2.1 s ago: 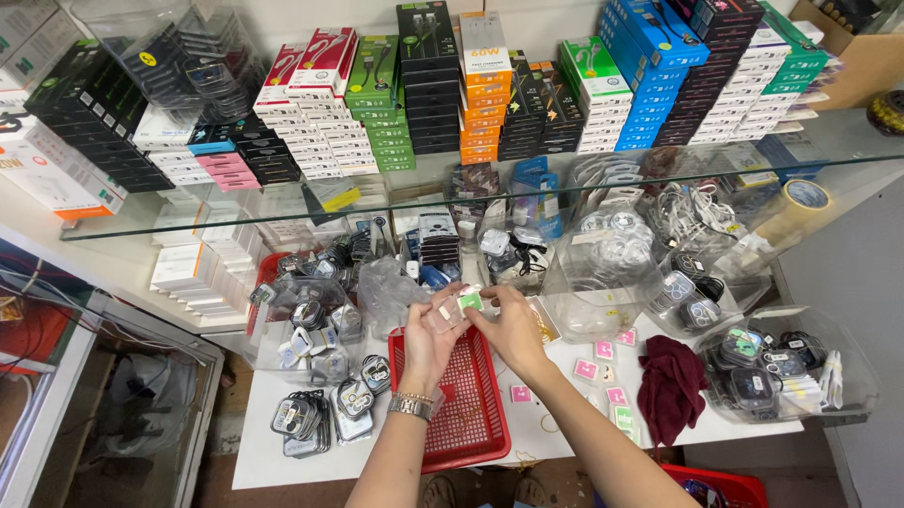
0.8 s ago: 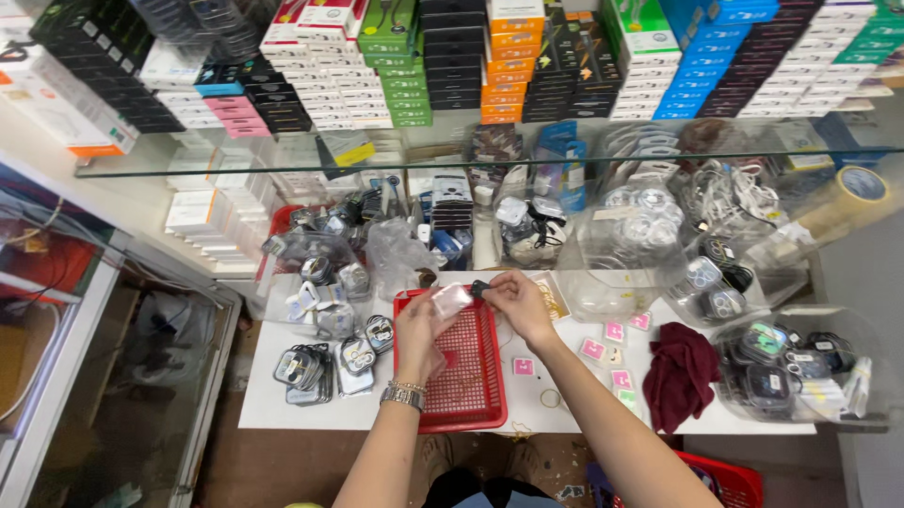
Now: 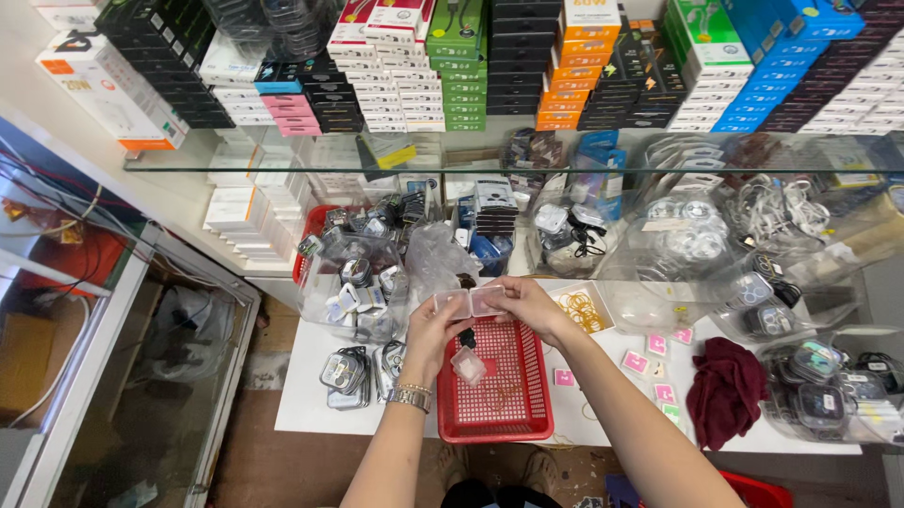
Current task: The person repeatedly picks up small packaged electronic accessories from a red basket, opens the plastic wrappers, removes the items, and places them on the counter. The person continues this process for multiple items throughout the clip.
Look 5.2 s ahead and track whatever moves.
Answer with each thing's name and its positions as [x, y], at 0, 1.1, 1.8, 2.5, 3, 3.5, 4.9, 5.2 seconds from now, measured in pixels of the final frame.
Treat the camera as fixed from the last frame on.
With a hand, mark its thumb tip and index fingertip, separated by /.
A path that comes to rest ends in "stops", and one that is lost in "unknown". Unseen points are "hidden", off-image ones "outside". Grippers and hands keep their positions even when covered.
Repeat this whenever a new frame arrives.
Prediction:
small clear plastic case: [473, 302] [467, 295] [471, 292] [472, 332] [473, 360] stops
small clear plastic case: [636, 363] [636, 363] [636, 363] [636, 363] [615, 333] [592, 299] [553, 289] [561, 307]
green and pink wipe packet: [636, 363] [636, 363] [636, 363] [636, 363] [615, 333] [592, 299] hidden [558, 309]
left hand: [457, 302]/[462, 298] [459, 303]/[458, 299] [455, 290]/[458, 288] [524, 313]/[531, 311] [620, 349]/[624, 350] [585, 295]/[589, 287] [536, 283]/[544, 284] [542, 291]/[552, 298]
right hand: [487, 300]/[479, 294] [479, 294]/[474, 288] [482, 294]/[483, 290] [553, 336]/[554, 333] [639, 377]/[650, 355] [620, 313]/[618, 286] [573, 307]/[580, 297] [578, 318]/[581, 304]

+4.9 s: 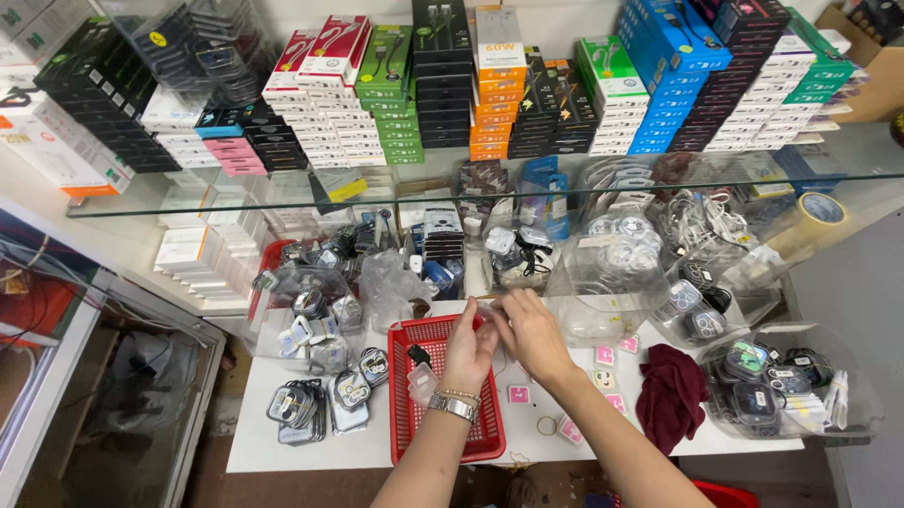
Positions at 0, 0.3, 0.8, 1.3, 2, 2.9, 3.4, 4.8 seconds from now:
small clear plastic case: [487, 306] [496, 324] [496, 329] [500, 323] [495, 319] [404, 326] [501, 319] [412, 305]
green and pink wipe packet: hidden [493, 325] [495, 329] [492, 328] [486, 326] [396, 339] [513, 322] [538, 364]
left hand: [470, 302]/[480, 302] [478, 309]/[488, 315] [484, 314]/[493, 317] [496, 308]/[505, 307] [473, 323]/[489, 294] [384, 323]/[395, 312] [474, 316]/[487, 305] [402, 311]/[405, 306]
right hand: [495, 320]/[500, 311] [501, 331]/[503, 318] [510, 331]/[506, 313] [509, 315]/[512, 313] [513, 316]/[512, 299] [415, 336]/[416, 323] [524, 321]/[518, 313] [417, 307]/[416, 307]

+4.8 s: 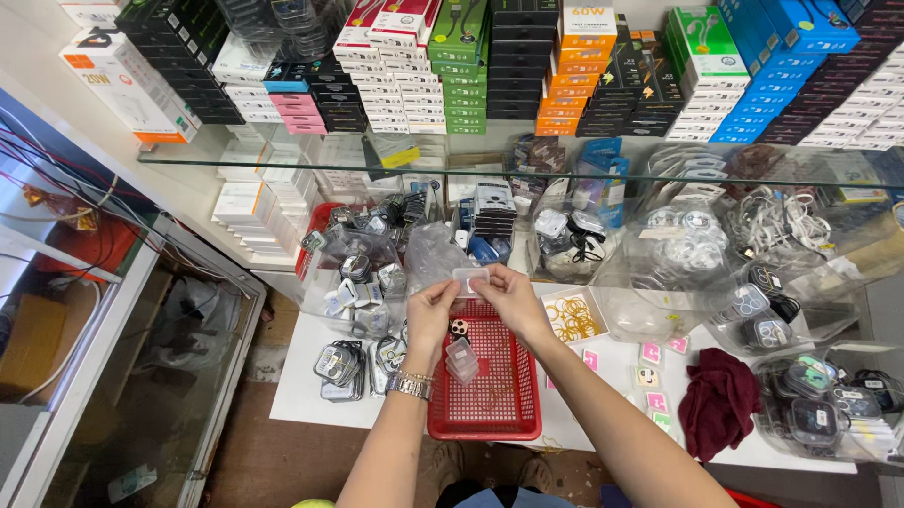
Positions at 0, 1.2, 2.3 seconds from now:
small clear plastic case: [469, 281] [486, 355] [486, 355]
clear case with gold lens protector: [647, 377] [659, 370] [611, 313]
left hand: [457, 285]/[460, 280] [617, 352]/[617, 356] [594, 299]/[604, 286]
right hand: [474, 284]/[472, 283] [643, 370]/[672, 373] [603, 334]/[623, 291]

